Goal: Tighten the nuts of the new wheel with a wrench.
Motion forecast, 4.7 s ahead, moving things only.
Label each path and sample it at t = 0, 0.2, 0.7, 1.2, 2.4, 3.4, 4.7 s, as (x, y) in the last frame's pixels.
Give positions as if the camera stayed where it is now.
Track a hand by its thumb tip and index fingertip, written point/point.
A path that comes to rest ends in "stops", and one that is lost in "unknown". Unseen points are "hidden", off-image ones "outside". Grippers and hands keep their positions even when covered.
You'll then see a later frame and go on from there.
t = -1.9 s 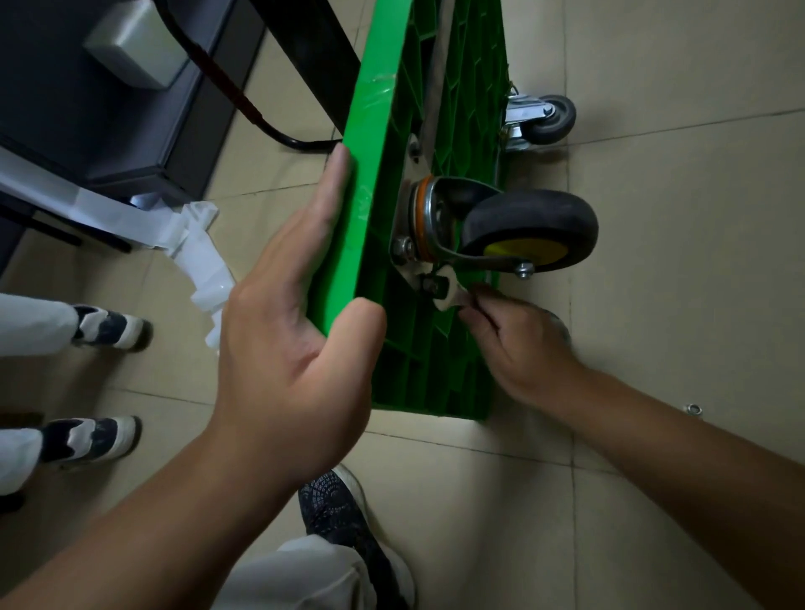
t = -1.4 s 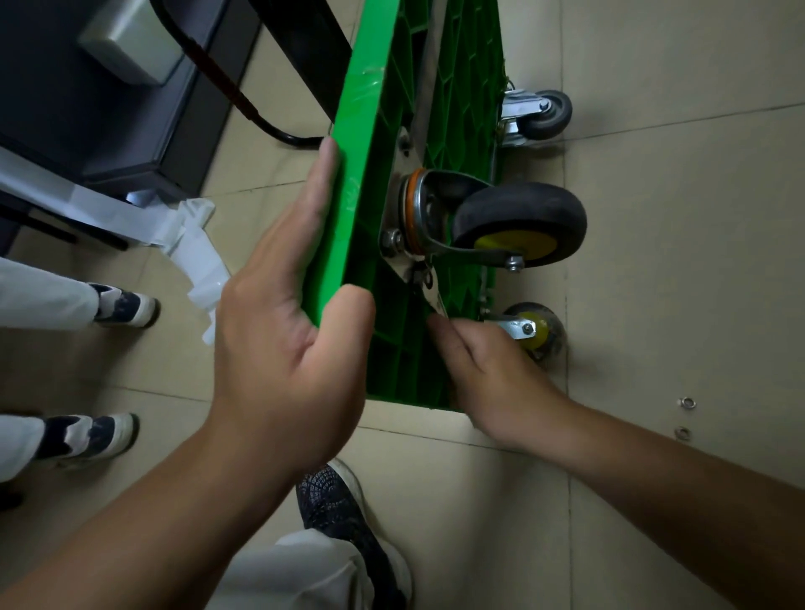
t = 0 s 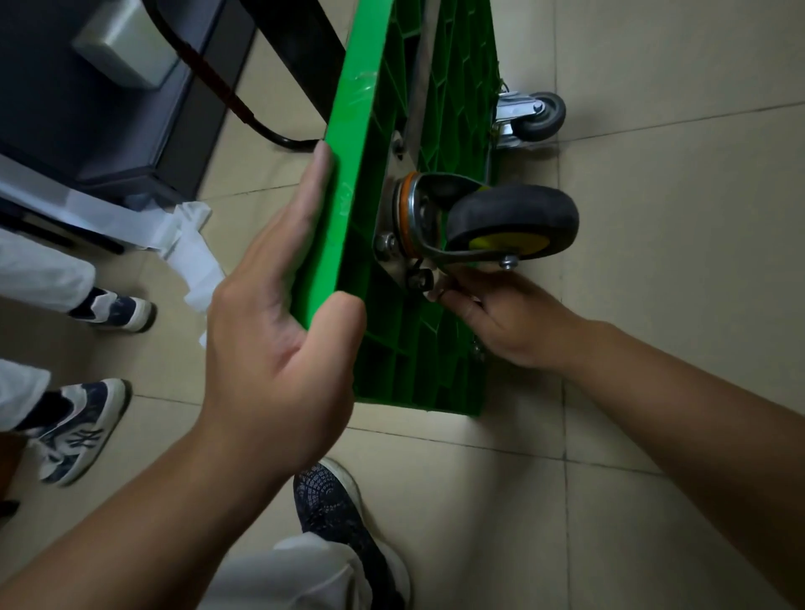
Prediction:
silver open-end wrench: (447, 287) (444, 292) (432, 305) (469, 346) (441, 297) (595, 396) (614, 435)
left hand: (344, 309)/(332, 161) (344, 305)/(334, 160) (340, 303)/(331, 155) (347, 303)/(326, 154) (342, 306)/(326, 174) (331, 303)/(314, 157) (331, 290)/(322, 222)
right hand: (441, 289)/(431, 287) (437, 298)/(433, 312) (428, 316)/(443, 377) (468, 359)/(471, 389) (430, 298)/(436, 317) (597, 406)/(611, 407) (661, 435)/(699, 432)

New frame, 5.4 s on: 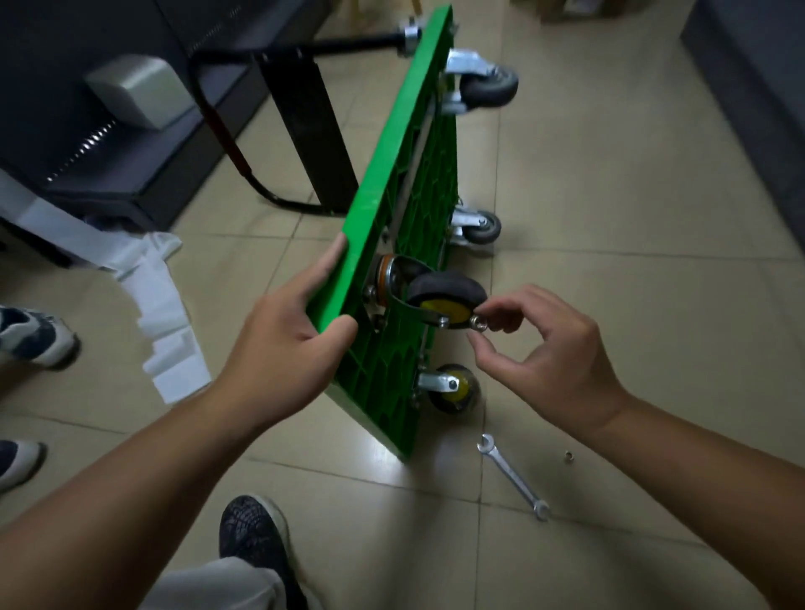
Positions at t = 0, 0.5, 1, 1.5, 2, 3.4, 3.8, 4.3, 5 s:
green platform cart: (402, 245) (332, 339) (296, 389) (322, 335) (312, 321) stops
small steel nut: (478, 322) hidden outside (315, 390) (271, 384) (271, 384) (273, 382) (279, 374) (281, 381)
left hand: (348, 319)/(348, 225) (221, 477)/(249, 355) (203, 483)/(198, 386) (241, 381)/(257, 346) (245, 373)/(262, 340) (260, 345)/(262, 338) (262, 346)/(260, 337) (254, 347)/(264, 341) (262, 343)/(264, 333)

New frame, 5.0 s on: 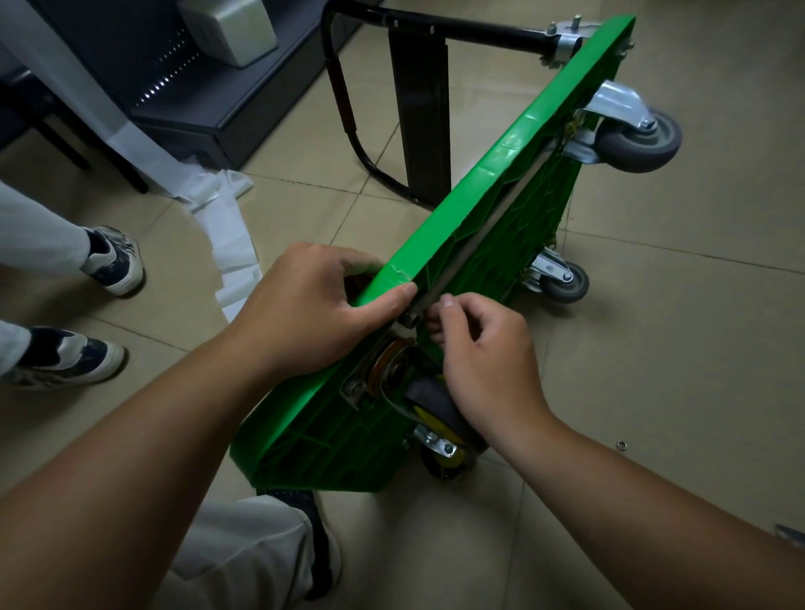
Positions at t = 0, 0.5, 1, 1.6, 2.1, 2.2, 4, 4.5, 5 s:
green platform cart: (457, 262) (456, 261) (456, 260) (457, 259) (457, 259) (457, 258) hidden (454, 233) (458, 230)
silver open-end wrench: hidden hidden hidden hidden hidden hidden (537, 438) (506, 275) (415, 288)
small steel nut: (410, 317) (409, 317) (409, 318) (413, 314) (411, 312) (410, 312) (387, 272) stops
right hand: (448, 296)/(432, 324) (443, 322)/(420, 321) (429, 331)/(416, 333) (415, 313)/(426, 304) (408, 320)/(426, 297) (407, 321)/(425, 293) (538, 451)/(547, 447) (507, 285)/(498, 285) (421, 290)/(419, 301)

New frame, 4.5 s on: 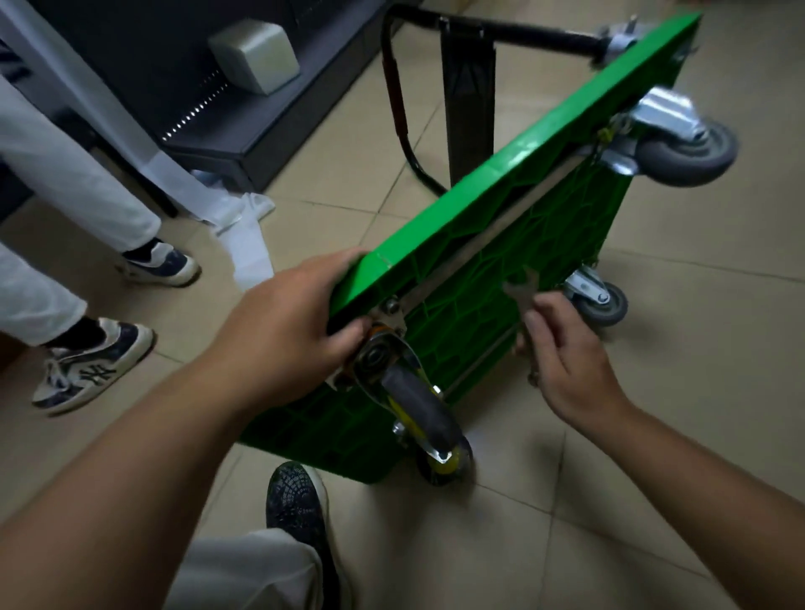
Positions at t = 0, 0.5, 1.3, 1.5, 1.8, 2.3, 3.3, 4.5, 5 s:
green platform cart: (465, 264) (470, 260) (437, 261) (467, 258) (465, 259) (457, 255) (459, 255) (470, 255) (468, 255)
silver open-end wrench: (526, 306) (426, 321) (435, 284) (468, 293) (417, 327) (425, 308) (438, 323) (423, 307) (447, 329)
right hand: (527, 316)/(517, 317) (433, 322)/(431, 333) (428, 280)/(464, 282) (477, 291)/(474, 303) (419, 329)/(415, 343) (425, 304)/(430, 310) (439, 324)/(448, 348) (424, 305)/(463, 323) (451, 326)/(480, 351)

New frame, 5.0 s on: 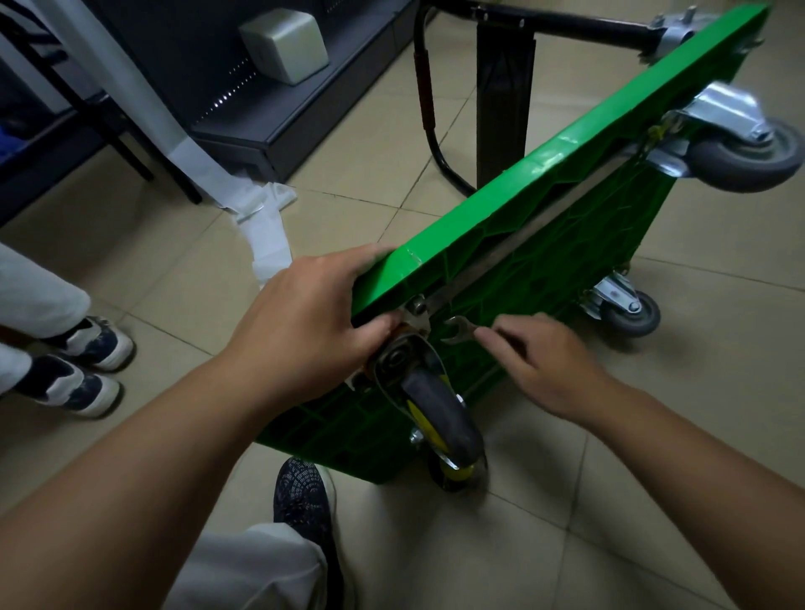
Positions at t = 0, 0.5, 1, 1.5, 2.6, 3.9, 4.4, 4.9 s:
green platform cart: (503, 254) (474, 288) (504, 256) (506, 256) (503, 256) (505, 258) (496, 260) (501, 254)
silver open-end wrench: (473, 332) (458, 282) (446, 308) (475, 317) (447, 329) (429, 317) (475, 295) (455, 294)
left hand: (399, 312)/(410, 251) (399, 311)/(411, 250) (398, 310)/(410, 251) (399, 312)/(410, 249) (398, 312)/(418, 226) stops
right hand: (478, 329)/(506, 358) (447, 289)/(492, 270) (447, 308)/(486, 335) (479, 315)/(515, 336) (450, 336)/(484, 375) (430, 321)/(459, 371) (475, 295)/(523, 299) (444, 296)/(492, 304)

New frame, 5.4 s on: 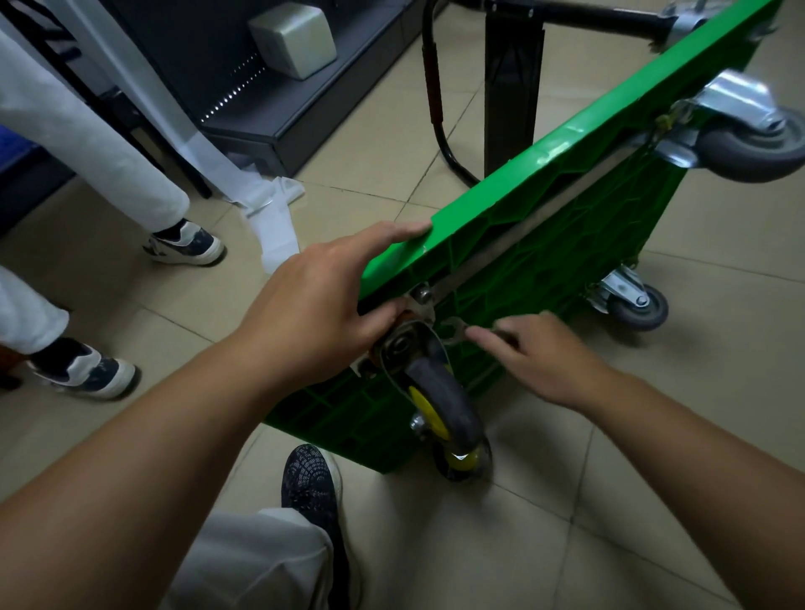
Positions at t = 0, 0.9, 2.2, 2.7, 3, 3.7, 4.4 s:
green platform cart: (509, 245) (506, 243) (509, 243) (510, 240) (497, 234) (512, 246) (487, 252)
silver open-end wrench: (468, 332) (460, 283) (478, 309) (476, 282) (476, 266) (448, 301) (461, 277)
right hand: (467, 328)/(517, 357) (453, 287)/(505, 299) (440, 326)/(433, 301) (464, 302)/(502, 315) (474, 264)/(511, 266) (451, 302)/(491, 336) (460, 279)/(505, 259)

